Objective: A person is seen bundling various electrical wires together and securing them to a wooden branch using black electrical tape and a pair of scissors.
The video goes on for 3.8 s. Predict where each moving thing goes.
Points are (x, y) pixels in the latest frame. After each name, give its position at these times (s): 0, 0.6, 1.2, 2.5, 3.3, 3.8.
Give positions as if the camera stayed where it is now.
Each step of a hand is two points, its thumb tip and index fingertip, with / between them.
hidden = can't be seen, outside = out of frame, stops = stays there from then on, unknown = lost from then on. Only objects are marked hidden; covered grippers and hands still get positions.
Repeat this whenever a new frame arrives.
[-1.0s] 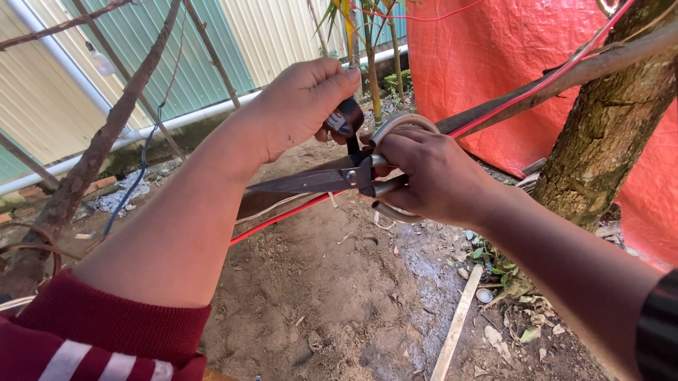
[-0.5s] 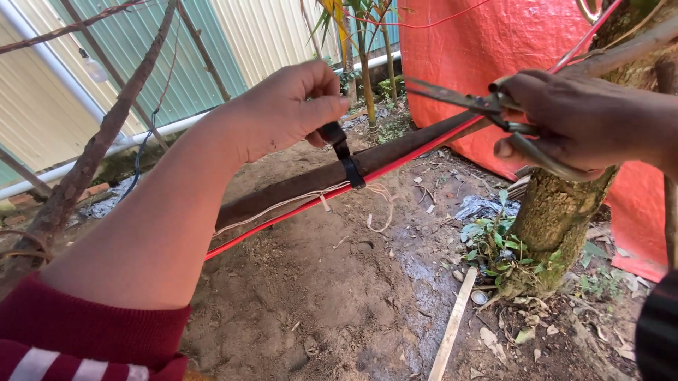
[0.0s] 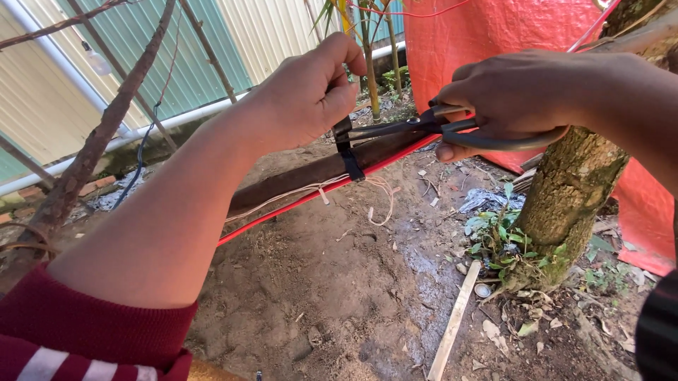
metal scissors: (443, 126) (434, 134) (479, 90) (463, 52) (475, 52) (472, 59)
roll of black electrical tape: (336, 126) (349, 135) (383, 112) (416, 75) (424, 76) (423, 80)
left hand: (347, 88)/(359, 79) (352, 96)/(365, 88) (391, 53)/(379, 52) (347, 142)/(351, 152) (372, 183)/(362, 142) (397, 187)/(362, 136)
right hand: (432, 160)/(443, 117) (427, 169)/(450, 135) (436, 153)/(432, 106) (427, 56)/(425, 84) (436, 60)/(436, 98) (438, 60)/(432, 93)

